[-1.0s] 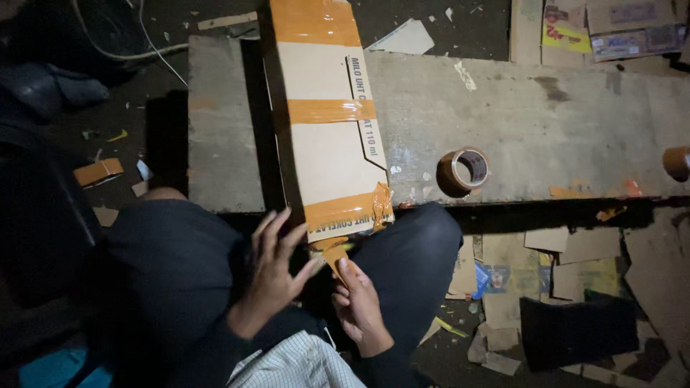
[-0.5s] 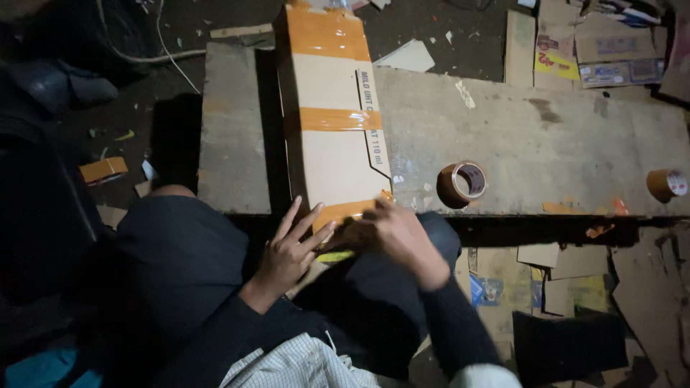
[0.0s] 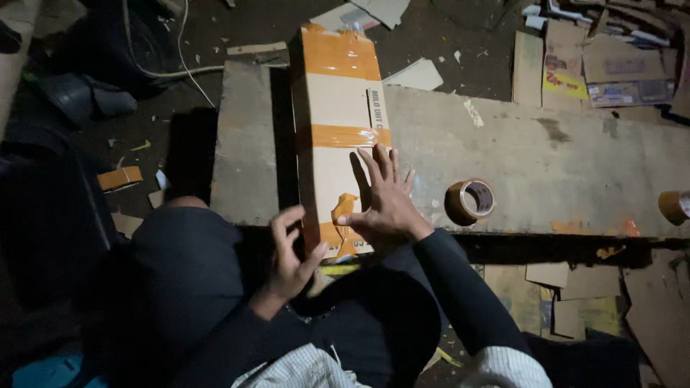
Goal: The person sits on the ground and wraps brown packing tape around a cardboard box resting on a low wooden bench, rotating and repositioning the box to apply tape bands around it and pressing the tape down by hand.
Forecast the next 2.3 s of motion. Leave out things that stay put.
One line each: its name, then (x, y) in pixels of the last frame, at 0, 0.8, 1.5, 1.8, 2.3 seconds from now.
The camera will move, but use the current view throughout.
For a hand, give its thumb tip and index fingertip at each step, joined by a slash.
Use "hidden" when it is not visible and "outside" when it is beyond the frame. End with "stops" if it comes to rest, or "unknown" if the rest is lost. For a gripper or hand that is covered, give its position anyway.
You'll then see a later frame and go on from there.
taped cardboard box: (341, 140) (334, 123) (328, 120) stops
brown packing tape roll: (470, 200) (470, 200) (397, 195) (384, 188) (343, 219)
left hand: (330, 246)/(301, 202) (301, 167)/(285, 123) (377, 220)/(382, 186) (358, 221)/(360, 197) (229, 144)/(236, 150)
right hand: (345, 223)/(360, 155) (387, 178)/(403, 158) (390, 229)/(393, 220) (372, 228)/(378, 216) (335, 227)/(341, 222)

